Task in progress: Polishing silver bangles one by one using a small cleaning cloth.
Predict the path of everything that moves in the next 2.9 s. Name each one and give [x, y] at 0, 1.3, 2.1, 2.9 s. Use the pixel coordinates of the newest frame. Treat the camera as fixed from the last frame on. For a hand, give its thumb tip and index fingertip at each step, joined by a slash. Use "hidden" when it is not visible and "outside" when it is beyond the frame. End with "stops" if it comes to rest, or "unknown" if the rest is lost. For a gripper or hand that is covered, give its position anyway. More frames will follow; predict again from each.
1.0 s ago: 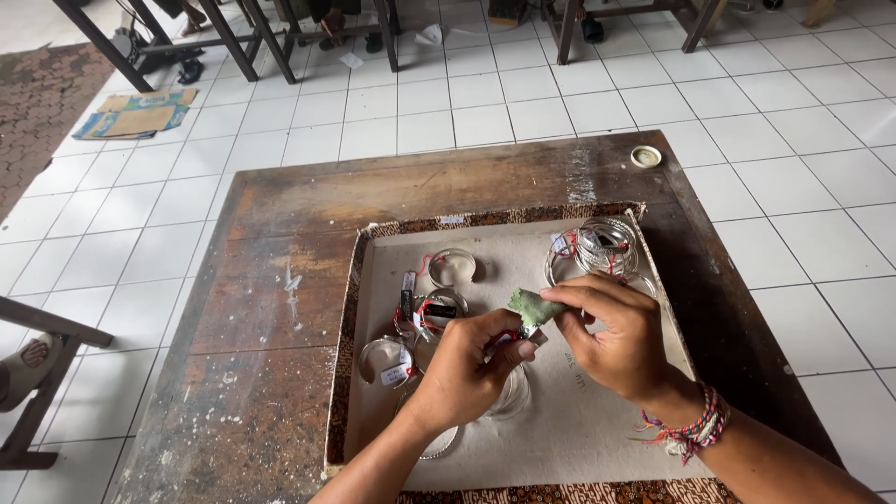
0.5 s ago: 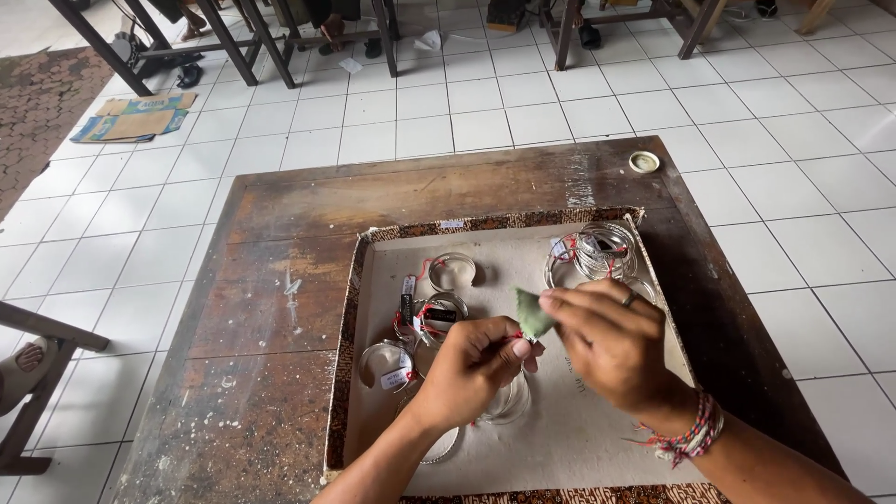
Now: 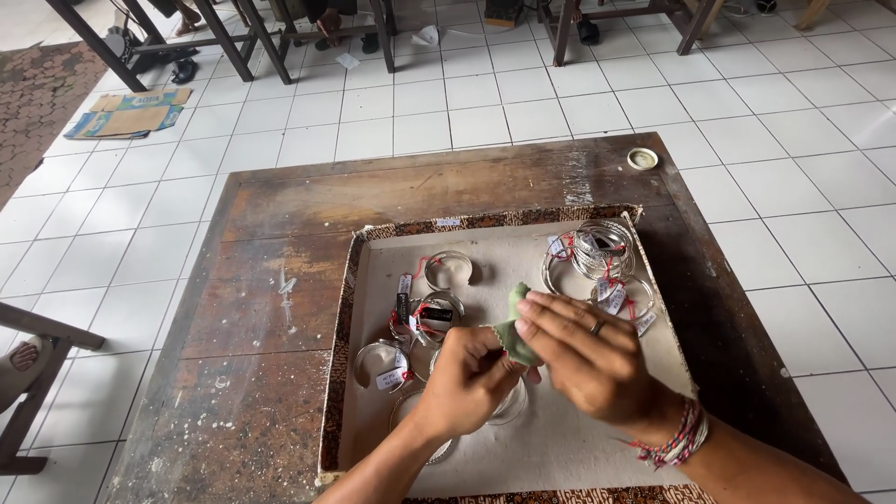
small green polishing cloth: [515, 330] [530, 289] [566, 295] [549, 316]
engraved silver cuff bangle: hidden [535, 316] [518, 301] [524, 308]
left hand: [538, 352]/[534, 378] [526, 344]/[537, 349] [513, 339]/[523, 354] [524, 348]/[535, 353]
right hand: [537, 331]/[517, 321] [553, 301]/[548, 291] [572, 287]/[546, 258] [555, 288]/[550, 304]

